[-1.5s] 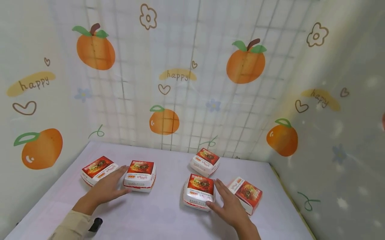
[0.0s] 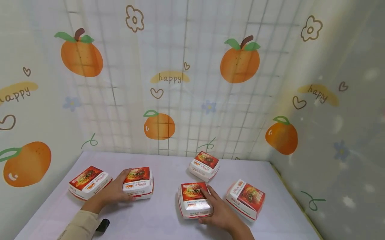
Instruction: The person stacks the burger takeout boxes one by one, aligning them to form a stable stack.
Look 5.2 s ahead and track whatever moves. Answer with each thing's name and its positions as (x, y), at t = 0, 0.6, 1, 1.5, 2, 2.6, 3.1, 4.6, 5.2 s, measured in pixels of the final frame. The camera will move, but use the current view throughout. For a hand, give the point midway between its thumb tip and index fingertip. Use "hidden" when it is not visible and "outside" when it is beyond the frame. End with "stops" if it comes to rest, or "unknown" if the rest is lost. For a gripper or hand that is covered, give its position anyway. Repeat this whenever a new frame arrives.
red and white burger box: (138, 183) (143, 181) (150, 178) (158, 176) (166, 175) (176, 178) (179, 181) stops
red and white burger box: (195, 200) (192, 200) (189, 200) (187, 198) (183, 197) (180, 198) (180, 200) stops
left hand: (149, 180) (152, 177) (158, 174) (166, 173) (174, 170) (182, 174) (186, 175) (185, 178) (172, 180)
right hand: (211, 198) (211, 197) (210, 196) (207, 195) (204, 192) (201, 189) (200, 187) (202, 186) (205, 186)

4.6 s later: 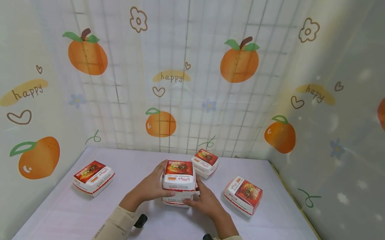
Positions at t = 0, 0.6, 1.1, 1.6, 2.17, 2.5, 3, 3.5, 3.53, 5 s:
red and white burger box: (94, 178) (94, 178) (94, 178) (94, 178) (94, 178) (96, 178) (96, 177) (99, 173) (100, 172) (130, 151)
left hand: (185, 173) (172, 176) (149, 174) (122, 176) (106, 179) (104, 180) (105, 180) (108, 175) (109, 174) (137, 152)

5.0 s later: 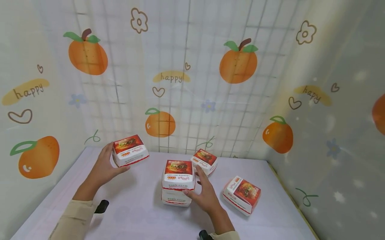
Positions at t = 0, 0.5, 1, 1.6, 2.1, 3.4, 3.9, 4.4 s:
red and white burger box: (130, 151) (143, 148) (158, 148) (172, 155) (180, 159) (184, 163) stops
left hand: (137, 152) (149, 149) (165, 148) (177, 153) (185, 156) (189, 160) stops

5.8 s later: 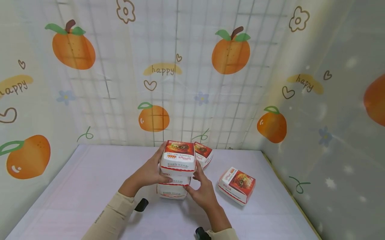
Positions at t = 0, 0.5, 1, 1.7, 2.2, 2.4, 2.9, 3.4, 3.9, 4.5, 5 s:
right hand: (202, 171) (201, 172) (199, 170) (201, 170) (202, 170) (202, 170) (205, 170) (220, 168) (239, 168) (237, 174) (241, 173)

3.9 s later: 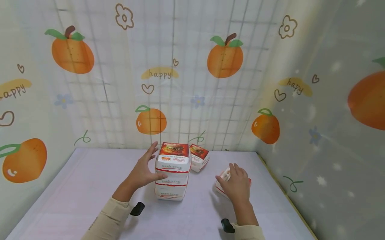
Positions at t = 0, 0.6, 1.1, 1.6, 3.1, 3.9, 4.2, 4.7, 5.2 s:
red and white burger box: (233, 185) (230, 182) (229, 181) (229, 181) (226, 178) (224, 166) (224, 163) (220, 155) (215, 148)
right hand: (235, 168) (233, 174) (237, 173) (245, 175) (244, 176) (243, 164) (243, 161) (239, 155) (236, 148)

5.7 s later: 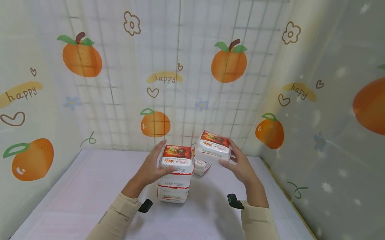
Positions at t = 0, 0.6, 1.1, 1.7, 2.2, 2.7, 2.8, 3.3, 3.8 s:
red and white burger box: (213, 147) (204, 145) (194, 143) (186, 143) (181, 144) stops
right hand: (234, 147) (225, 144) (216, 143) (207, 142) (203, 142) stops

